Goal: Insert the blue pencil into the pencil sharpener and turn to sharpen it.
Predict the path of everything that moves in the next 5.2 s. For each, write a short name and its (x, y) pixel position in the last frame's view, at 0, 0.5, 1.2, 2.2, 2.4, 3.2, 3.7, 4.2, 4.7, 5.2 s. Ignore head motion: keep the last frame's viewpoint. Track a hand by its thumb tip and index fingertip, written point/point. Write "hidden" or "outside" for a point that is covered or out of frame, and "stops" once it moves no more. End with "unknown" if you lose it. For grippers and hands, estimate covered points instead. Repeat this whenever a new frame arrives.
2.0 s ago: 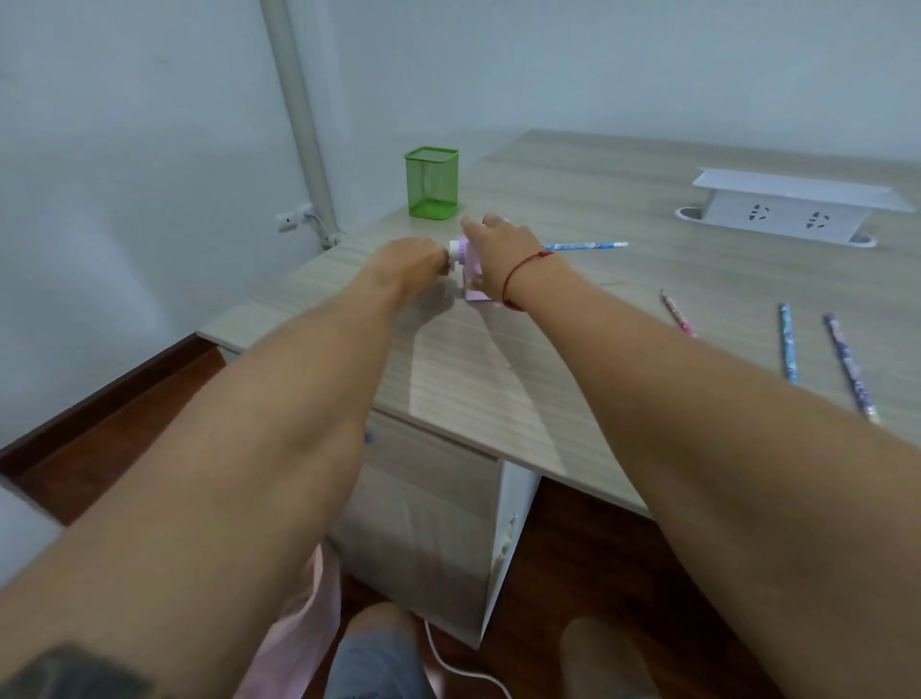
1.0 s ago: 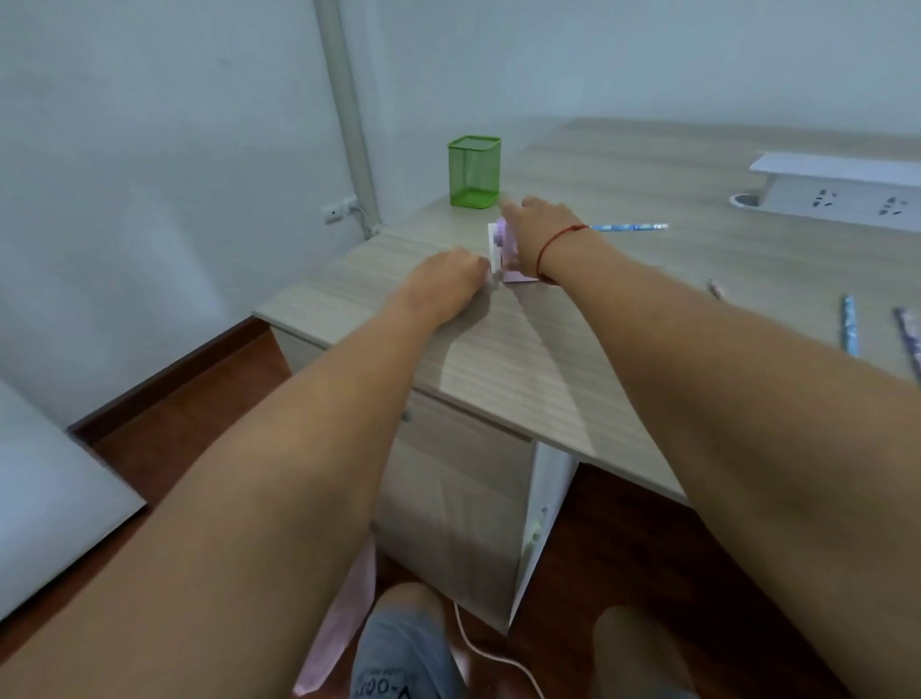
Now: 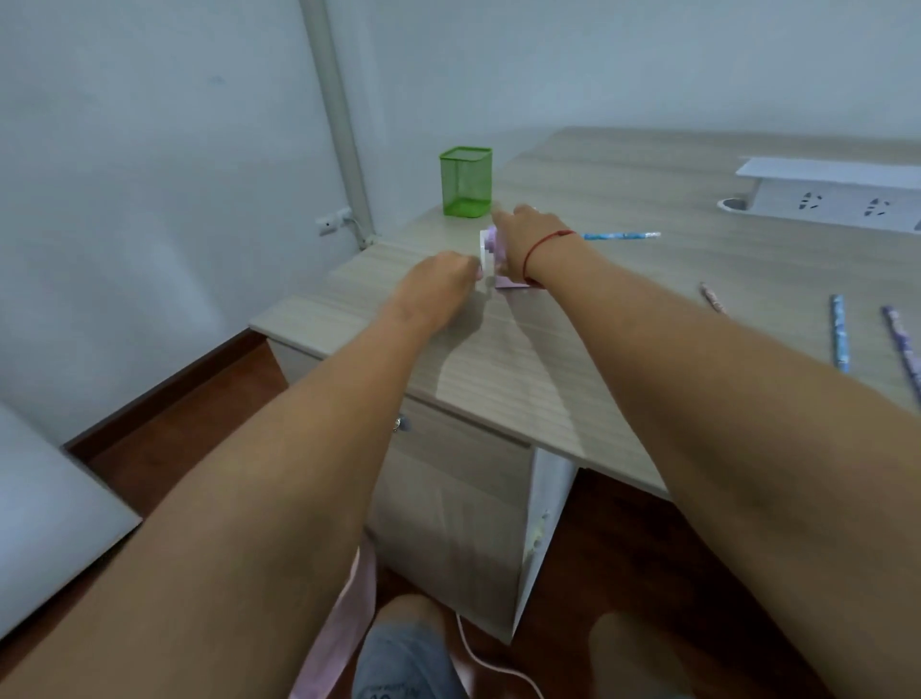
left hand: (474, 273)/(463, 280) (468, 257)/(467, 259) (473, 249)/(465, 260) (469, 238)/(459, 247) (458, 237)/(451, 249) (463, 260)/(451, 267) (459, 254)/(457, 256) (457, 244)/(457, 243) (463, 269)/(455, 277) (456, 237)/(461, 236)

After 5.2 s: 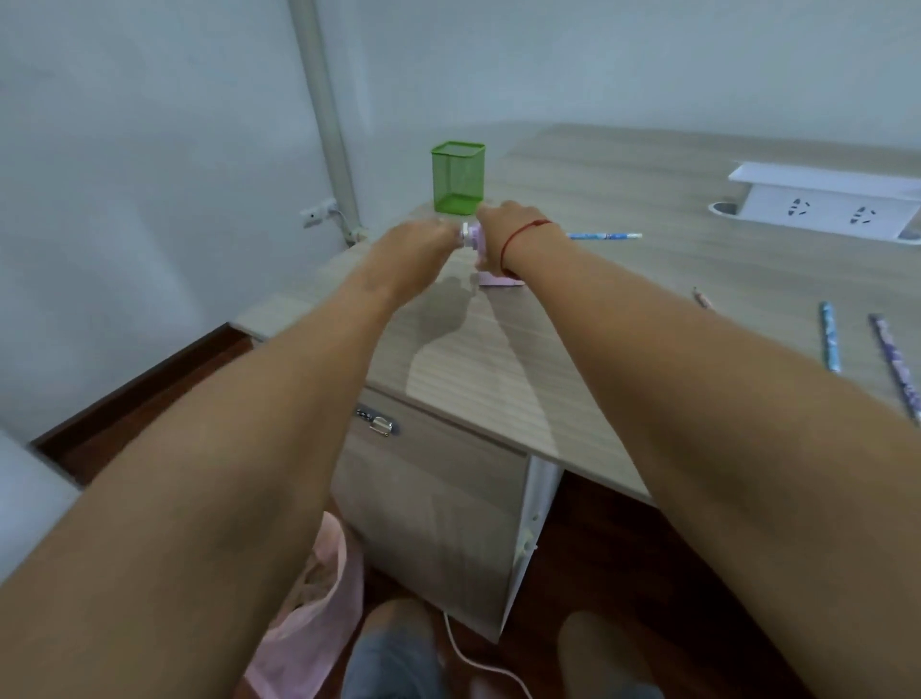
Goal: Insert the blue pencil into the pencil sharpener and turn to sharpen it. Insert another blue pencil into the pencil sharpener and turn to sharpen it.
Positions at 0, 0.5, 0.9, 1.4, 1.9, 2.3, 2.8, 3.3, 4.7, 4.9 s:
pink pencil sharpener: (486, 254) (484, 255) (485, 252) (493, 246) (506, 256) (499, 258) (567, 278) (578, 283) (590, 286) (590, 286)
blue patterned pencil: (587, 236) (581, 233) (585, 236) (588, 231) (591, 253) (663, 276) (662, 319) (682, 339) stops
blue patterned pencil: (832, 350) (832, 350) (832, 350) (832, 350) (832, 350) (832, 350) (832, 350) hidden (673, 285) (669, 283)
left hand: (448, 237)/(453, 236) (444, 243)/(443, 243) (452, 241)/(446, 242) (452, 266)/(448, 274) (508, 221)/(502, 247) (486, 222)/(492, 224) (559, 239)/(567, 241) (565, 243)/(573, 243) (582, 245)/(589, 247) (578, 244)/(588, 246)
right hand: (484, 253)/(485, 222) (482, 257)/(483, 223) (486, 253)/(486, 221) (531, 249)/(502, 189) (547, 236)/(537, 236) (654, 243)/(640, 238) (649, 297)/(672, 298) (782, 301)/(784, 286) (735, 288)/(724, 292) (723, 284)/(711, 287)

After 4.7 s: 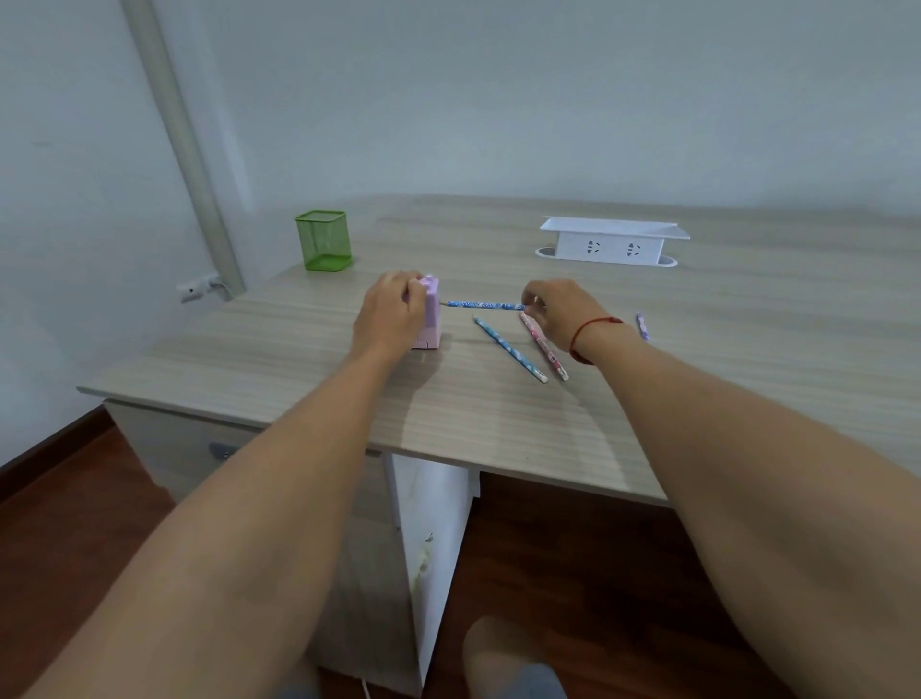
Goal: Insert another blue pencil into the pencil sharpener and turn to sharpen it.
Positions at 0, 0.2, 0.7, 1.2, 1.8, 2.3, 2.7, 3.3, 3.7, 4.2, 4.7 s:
pink pencil sharpener: (427, 313) (428, 313) (423, 313) (410, 314) (393, 312) (383, 313) (382, 312) (376, 309) (376, 307) (378, 300) (371, 297)
blue patterned pencil: (491, 306) (487, 304) (471, 298) (457, 303) (486, 299) (473, 300) (471, 295) (468, 294) (468, 291) stops
left hand: (412, 280)/(423, 283) (410, 280)/(423, 282) (409, 278)/(421, 283) (397, 279)/(408, 286) (346, 298)/(363, 325) (346, 343)/(362, 344) (357, 328)/(353, 336) (338, 276)/(336, 277) (342, 316)/(339, 318) (343, 314)/(344, 312) (338, 279)/(336, 281)
right hand: (530, 302)/(528, 307) (521, 300)/(517, 304) (473, 291)/(476, 300) (435, 299)/(445, 321) (433, 308)/(403, 259) (378, 329)/(374, 270) (378, 317)/(378, 290) (374, 312)/(375, 293) (374, 313)/(375, 286) (366, 313)/(368, 287) (376, 305)/(373, 291)

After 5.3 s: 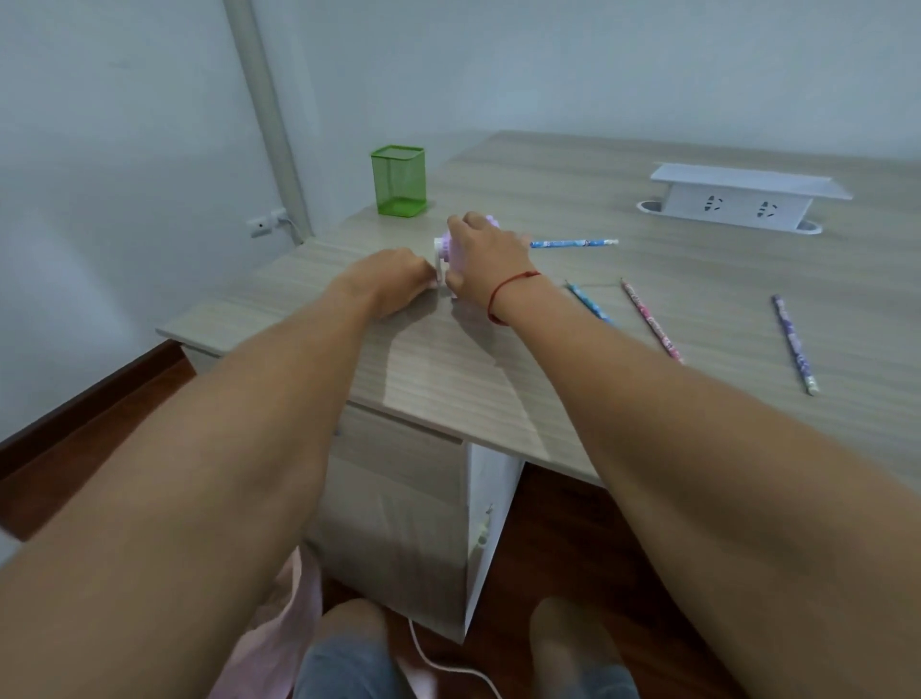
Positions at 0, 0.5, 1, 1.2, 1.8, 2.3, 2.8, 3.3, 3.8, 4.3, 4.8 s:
left hand: (432, 280)/(427, 284) (429, 207)/(419, 210) (423, 282)/(424, 284) (429, 281)/(426, 284) (428, 214)/(417, 219) (427, 288)/(425, 295) (421, 218)/(423, 218) (423, 259)/(418, 264) (429, 265)/(423, 266) (422, 208)/(414, 215) (424, 275)/(422, 283)
right hand: (456, 266)/(455, 241) (460, 255)/(457, 237) (455, 258)/(457, 233) (456, 262)/(456, 233) (457, 256)/(457, 230) (451, 258)/(456, 222) (455, 259)/(452, 219) (455, 257)/(453, 229) (454, 251)/(452, 220) stops

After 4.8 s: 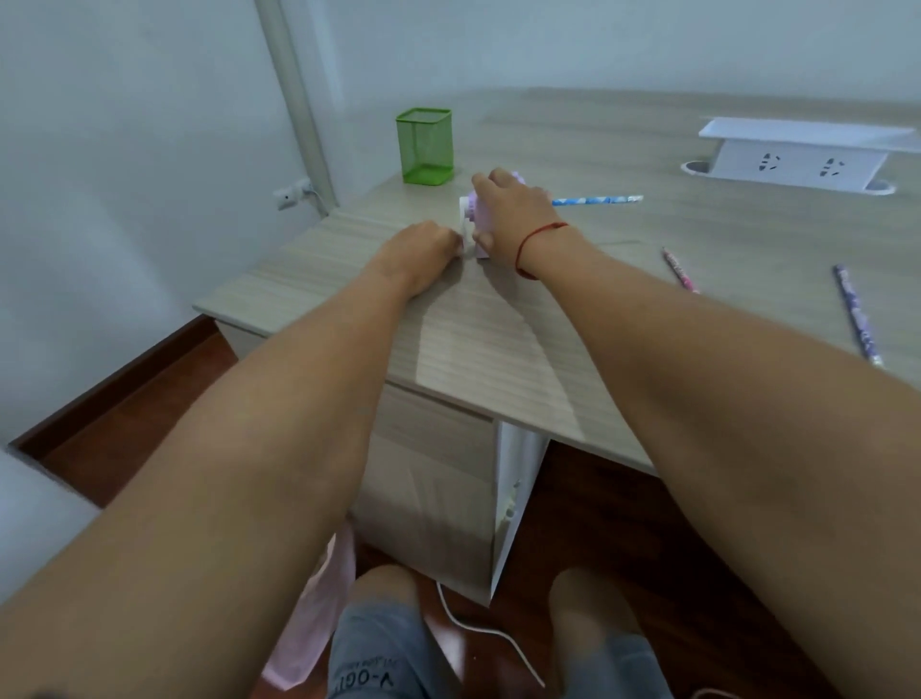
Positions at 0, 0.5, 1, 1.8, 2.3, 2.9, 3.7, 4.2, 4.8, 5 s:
left hand: (452, 247)/(450, 255) (450, 164)/(443, 169) (450, 245)/(444, 254) (453, 170)/(443, 178) (453, 241)/(446, 252) (453, 166)/(441, 172) (448, 191)/(444, 192) (446, 193)/(446, 195) (450, 235)/(446, 224) (433, 185)/(441, 182)

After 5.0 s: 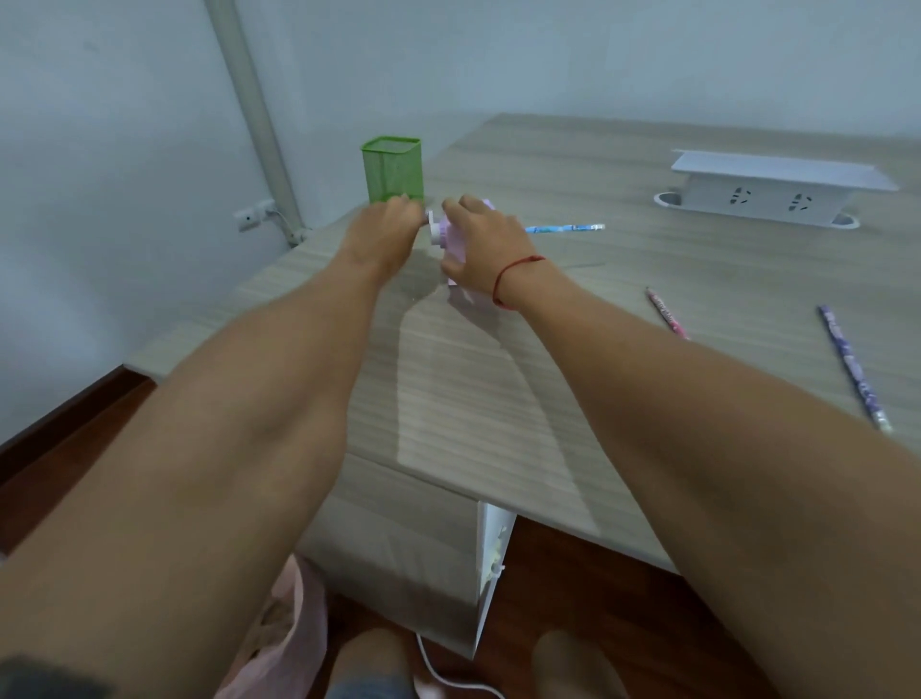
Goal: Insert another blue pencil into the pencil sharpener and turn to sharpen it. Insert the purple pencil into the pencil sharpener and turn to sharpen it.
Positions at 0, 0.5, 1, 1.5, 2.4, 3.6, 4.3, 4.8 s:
pink pencil sharpener: (455, 245) (453, 243) (452, 248) (465, 244) (466, 273) (500, 282) (504, 284) (508, 280)
blue patterned pencil: (551, 229) (548, 227) (547, 227) (557, 228) (551, 262) (584, 276) (590, 277) (687, 287)
left hand: (402, 221)/(411, 217) (415, 193)/(405, 200) (423, 256)/(411, 257) (415, 269)/(412, 275) (446, 228)/(458, 230) (483, 240)/(490, 243) (486, 238)/(496, 243) (491, 234)/(495, 249)
right hand: (450, 254)/(449, 218) (449, 258)/(446, 222) (443, 252)/(447, 223) (486, 253)/(458, 170) (509, 252)/(503, 246) (563, 272)/(553, 267) (576, 276)/(565, 277) (681, 291)/(675, 290)

